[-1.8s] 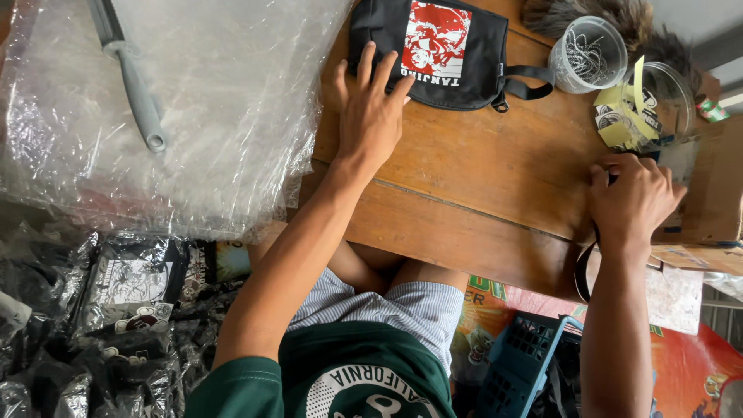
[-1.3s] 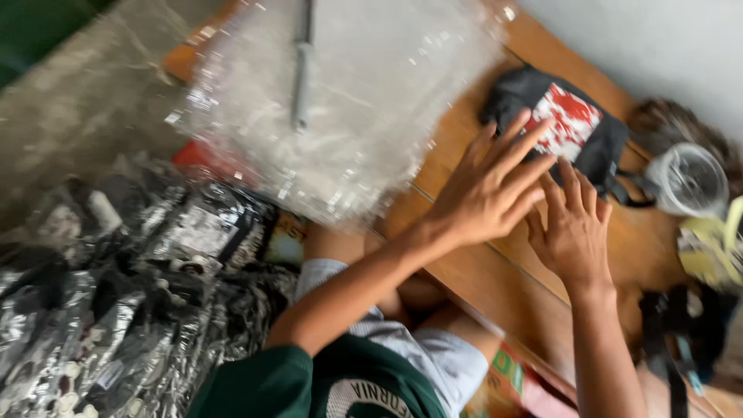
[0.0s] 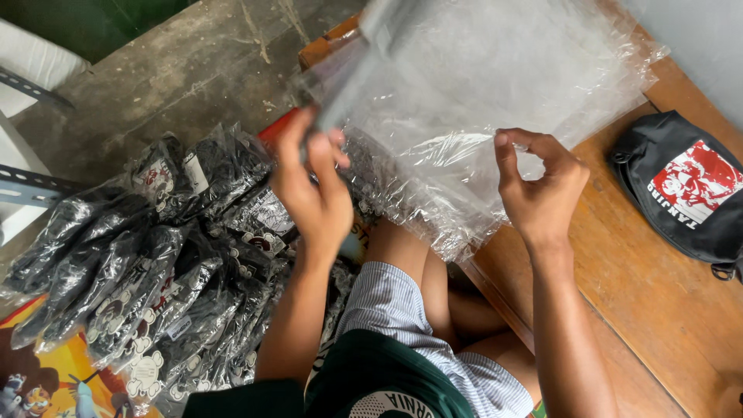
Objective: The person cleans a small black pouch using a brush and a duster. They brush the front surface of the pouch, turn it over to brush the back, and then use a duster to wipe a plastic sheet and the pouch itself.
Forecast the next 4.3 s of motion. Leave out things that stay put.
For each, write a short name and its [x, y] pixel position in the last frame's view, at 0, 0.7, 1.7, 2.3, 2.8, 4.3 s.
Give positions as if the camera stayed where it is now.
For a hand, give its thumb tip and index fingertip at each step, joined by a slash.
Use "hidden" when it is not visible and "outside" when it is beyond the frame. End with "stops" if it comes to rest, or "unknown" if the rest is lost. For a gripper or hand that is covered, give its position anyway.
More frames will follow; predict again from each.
grey plastic brush: [366, 60] [555, 190] [585, 200] stops
clear plastic bag: [488, 99] [488, 99] [488, 99] [470, 129] [470, 132] [472, 136]
left hand: [314, 141]/[312, 118] [465, 247]/[458, 218] [469, 205]/[467, 187] [468, 187]/[467, 187] [471, 165]/[470, 166] [388, 154]/[396, 145]
right hand: [506, 142]/[501, 143] [482, 233]/[473, 216] [560, 232]/[581, 243] [454, 240]/[475, 218] [446, 239]/[450, 234] [447, 227]/[432, 232]

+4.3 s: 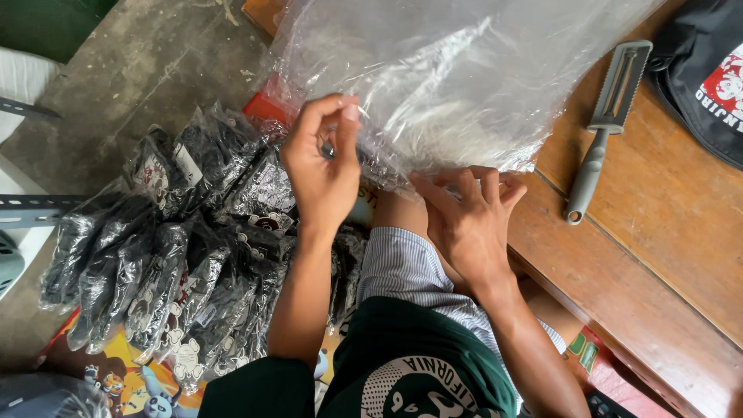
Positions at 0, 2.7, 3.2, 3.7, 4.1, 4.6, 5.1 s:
grey plastic brush: [604, 130] [564, 75] [489, 12] stops
clear plastic bag: [447, 75] [49, 62] hidden [295, 58] hidden outside [729, 283]
left hand: [348, 119]/[356, 105] [17, 244]/[60, 232] unknown
right hand: [435, 191]/[419, 199] [544, 170]/[568, 145] [425, 245]/[458, 154] [428, 153]/[449, 98] outside outside [739, 380]/outside

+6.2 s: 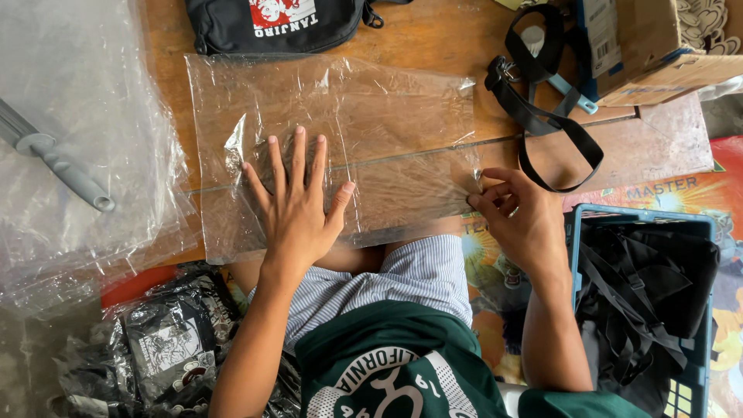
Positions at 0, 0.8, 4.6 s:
clear plastic bag: [334, 157] [337, 148] [298, 142]
left hand: [353, 193]/[324, 146] [295, 135]/[274, 92] outside
right hand: [476, 209]/[486, 182] [390, 146]/[403, 92] [532, 115]/[556, 63]

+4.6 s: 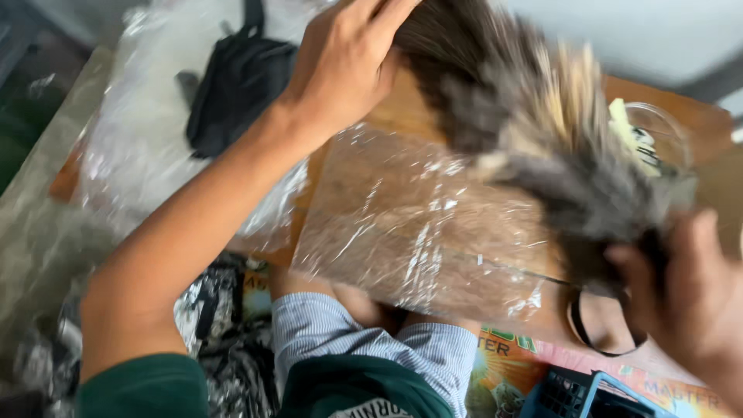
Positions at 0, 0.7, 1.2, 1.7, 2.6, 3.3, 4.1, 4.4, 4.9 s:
black pouch with red print: [238, 93] [246, 103] [307, 86] [422, 55] [405, 96] [405, 96] [405, 96] [405, 96] hidden
brown feather duster: [546, 128] [428, 199] [426, 209] [426, 209] [426, 209] [344, 223] [366, 212] [497, 222] [477, 232]
left hand: [398, 55]/outside [229, 105]/[186, 96] unknown
right hand: [597, 282]/[631, 253] [454, 299]/[466, 279] [363, 247]/[408, 151] [494, 51]/[517, 17] [419, 331]/[475, 274] [396, 369]/[402, 321] [396, 356]/[405, 309] [467, 371]/[487, 336] [460, 383]/[480, 345]

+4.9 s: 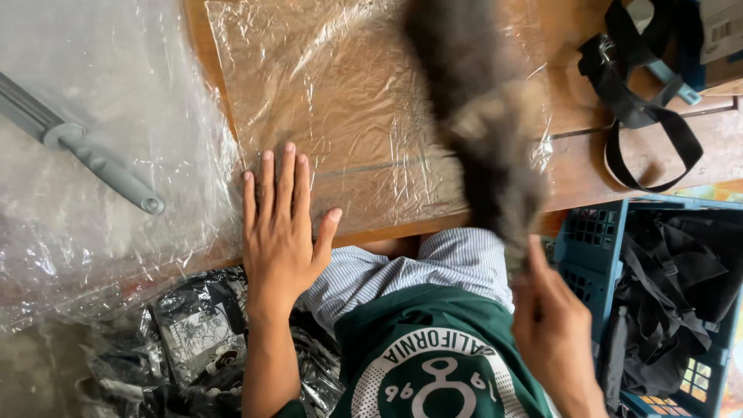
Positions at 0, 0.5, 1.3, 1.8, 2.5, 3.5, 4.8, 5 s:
brown feather duster: [485, 122] [414, 144] [529, 122] [544, 121] [359, 179] [516, 103] [391, 190] [535, 127]
left hand: [339, 219]/[305, 162] [341, 217]/[306, 163] [340, 217]/[305, 163] [340, 217]/[305, 162] [338, 219]/[305, 177] [339, 219]/[306, 163] [337, 221]/[303, 173] [343, 222]/[304, 164]
right hand: [523, 296]/[531, 249] [495, 302]/[497, 253] [531, 308]/[531, 261] [538, 310]/[536, 266] [469, 320]/[463, 269] [516, 299]/[517, 249] [503, 326]/[494, 278] [551, 307]/[558, 262]

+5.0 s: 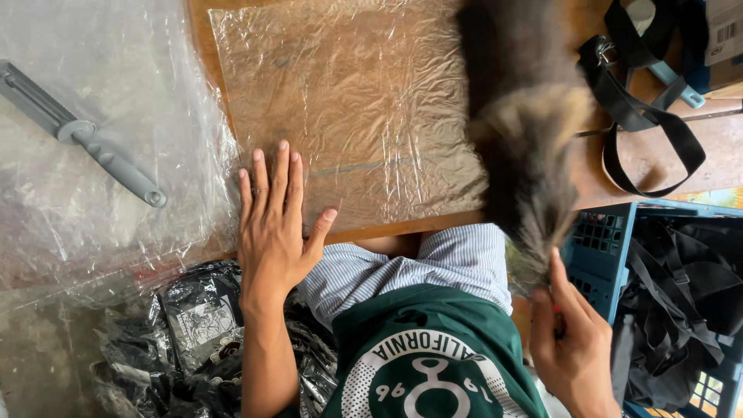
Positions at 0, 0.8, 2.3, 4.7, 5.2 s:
black pouch with red print: hidden hidden hidden outside [392, 118]
brown feather duster: [528, 122] [353, 155] [472, 141] outside outside
left hand: [334, 215]/[297, 158] [335, 218]/[293, 168] [321, 217]/[278, 180] outside [380, 76]/[380, 50]
right hand: [543, 305]/[551, 260] [465, 327]/[453, 275] [534, 314]/[527, 269] unknown

